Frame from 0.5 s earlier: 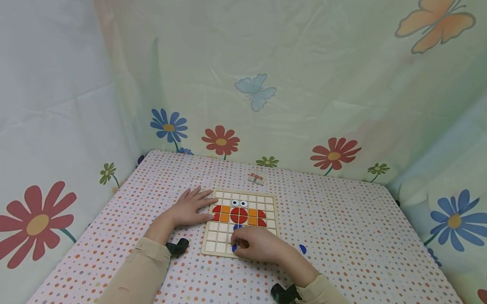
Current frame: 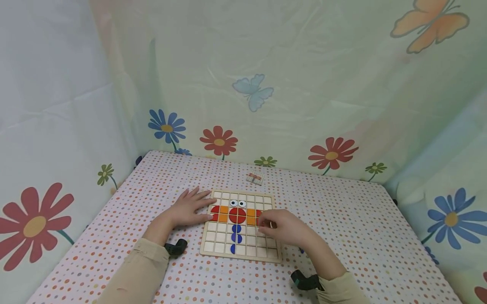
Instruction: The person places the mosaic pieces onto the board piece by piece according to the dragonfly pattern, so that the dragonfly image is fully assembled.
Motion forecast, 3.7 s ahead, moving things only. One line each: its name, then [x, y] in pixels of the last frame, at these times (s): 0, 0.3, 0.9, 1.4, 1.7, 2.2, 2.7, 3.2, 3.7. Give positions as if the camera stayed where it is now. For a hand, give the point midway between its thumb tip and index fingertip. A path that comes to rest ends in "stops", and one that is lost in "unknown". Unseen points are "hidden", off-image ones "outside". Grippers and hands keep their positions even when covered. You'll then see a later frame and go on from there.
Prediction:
blue semicircle mosaic piece: [302, 248] [302, 248] [302, 248] [301, 246] [298, 242] [272, 233] [247, 241] [241, 246] [239, 249]
right hand: [269, 230] [293, 232] [308, 248] [308, 246] [305, 241] [281, 235] [256, 243] [249, 248] [252, 249]

